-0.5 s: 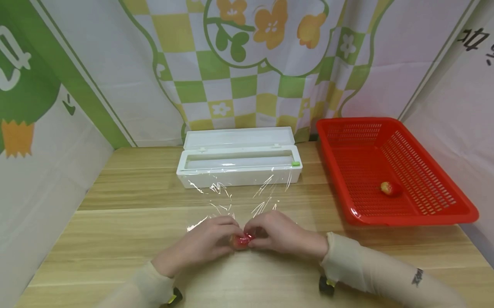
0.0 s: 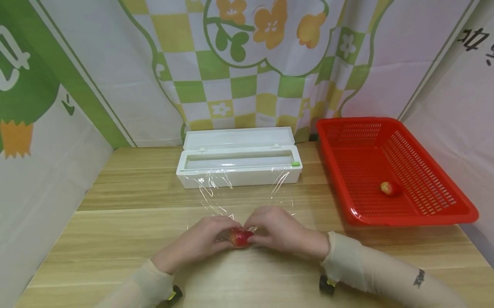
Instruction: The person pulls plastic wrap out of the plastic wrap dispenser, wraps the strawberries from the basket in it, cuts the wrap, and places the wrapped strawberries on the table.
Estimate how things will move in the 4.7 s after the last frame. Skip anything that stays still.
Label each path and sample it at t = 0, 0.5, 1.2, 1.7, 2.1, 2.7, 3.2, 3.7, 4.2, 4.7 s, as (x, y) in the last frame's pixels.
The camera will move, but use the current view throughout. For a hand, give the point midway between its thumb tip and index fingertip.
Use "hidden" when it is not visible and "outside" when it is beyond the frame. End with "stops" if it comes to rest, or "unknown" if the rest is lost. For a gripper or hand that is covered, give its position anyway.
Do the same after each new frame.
red strawberry: (241, 238) (241, 236) (241, 232) (240, 228) (240, 223) (239, 219) (241, 215) (241, 212) (240, 209) (240, 207)
sheet of clear plastic wrap: (242, 205) (241, 204) (240, 203) (240, 202) (240, 199) (239, 197) (240, 195) stops
left hand: (234, 237) (232, 233) (229, 231) (227, 224) (228, 224) (225, 215) (224, 212) (224, 212) (217, 208) (222, 205)
right hand: (238, 235) (239, 236) (241, 230) (237, 228) (237, 222) (238, 214) (238, 214) (236, 210) (238, 205) (237, 206)

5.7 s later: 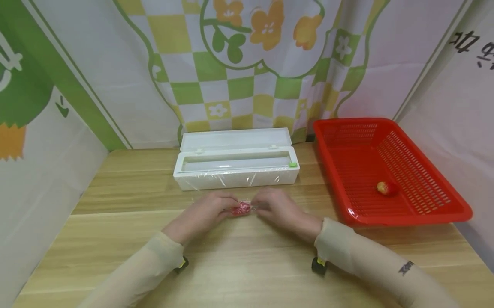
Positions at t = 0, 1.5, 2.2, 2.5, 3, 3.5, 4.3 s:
left hand: (232, 210) (231, 209) (231, 208) (236, 201) (272, 168) (287, 164) (282, 166)
right hand: (247, 207) (287, 173) stops

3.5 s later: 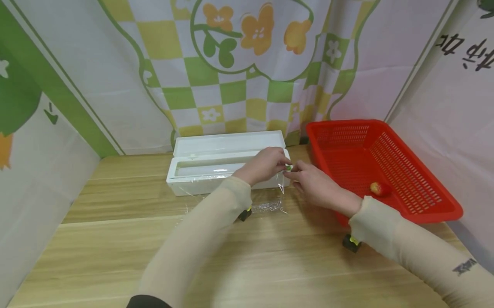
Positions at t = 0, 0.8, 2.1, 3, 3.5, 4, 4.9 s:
green sliding cutter: (289, 167) (283, 167) (258, 169) (227, 172) (193, 174) (171, 178) (170, 177)
left hand: (281, 167) (276, 169) (252, 169) (220, 172) (187, 175) (166, 177) (165, 175)

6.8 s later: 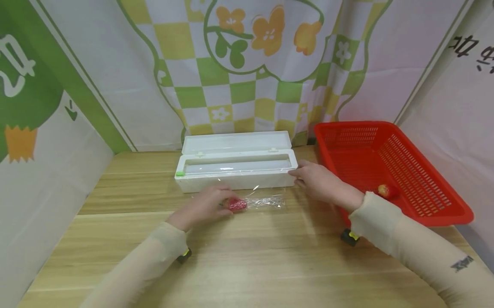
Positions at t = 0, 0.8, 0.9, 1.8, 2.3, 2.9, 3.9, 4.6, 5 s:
red strawberry: (237, 204) (240, 215) (242, 217) (251, 229) (254, 235) (254, 236) (250, 229) (252, 220) (251, 217)
sheet of clear plastic wrap: (243, 196) (246, 203) (246, 205) (252, 215) (254, 219) (255, 224) (253, 226) (254, 219) (254, 217)
left hand: (232, 206) (234, 215) (235, 216) (243, 230) (246, 234) (245, 234) (245, 230) (243, 220) (242, 214)
right hand: (285, 175) (282, 179) (278, 185) (250, 230) (250, 234) (251, 232) (250, 228) (249, 217) (250, 218)

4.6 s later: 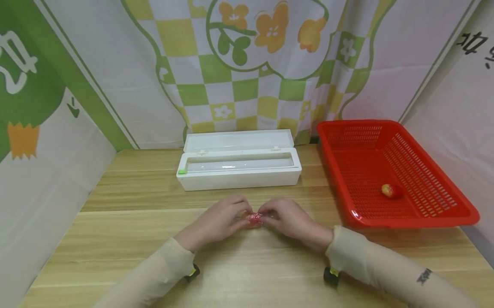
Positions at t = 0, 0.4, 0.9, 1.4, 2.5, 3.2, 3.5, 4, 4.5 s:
red strawberry: (254, 219) (253, 216) (252, 212) (254, 220) (251, 202) (258, 201) (258, 200) (259, 198) (259, 195)
sheet of clear plastic wrap: (255, 218) (256, 216) (256, 212) (260, 217) (260, 201) (263, 201) (264, 201) stops
left hand: (245, 218) (244, 213) (246, 213) (250, 222) (252, 203) (255, 200) (254, 197) (252, 195) (252, 190)
right hand: (251, 216) (252, 216) (252, 214) (256, 216) (263, 204) (267, 204) (269, 202) (270, 200) (266, 199)

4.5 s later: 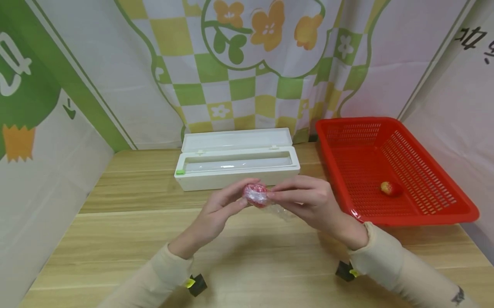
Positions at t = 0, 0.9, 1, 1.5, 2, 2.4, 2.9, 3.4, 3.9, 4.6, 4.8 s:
red strawberry: (256, 195) (255, 194) (256, 195) (258, 198) stops
sheet of clear plastic wrap: (265, 200) (271, 202) (272, 203) (275, 207) (278, 214) (279, 214) (277, 219) (277, 224) stops
left hand: (249, 190) (252, 194) (253, 196) (253, 199) (254, 202) (252, 200) (253, 195) (254, 196) (253, 193) stops
right hand: (264, 199) (273, 194) (273, 193) (270, 195) (268, 198) (264, 199) (260, 204) (263, 206) (261, 205) stops

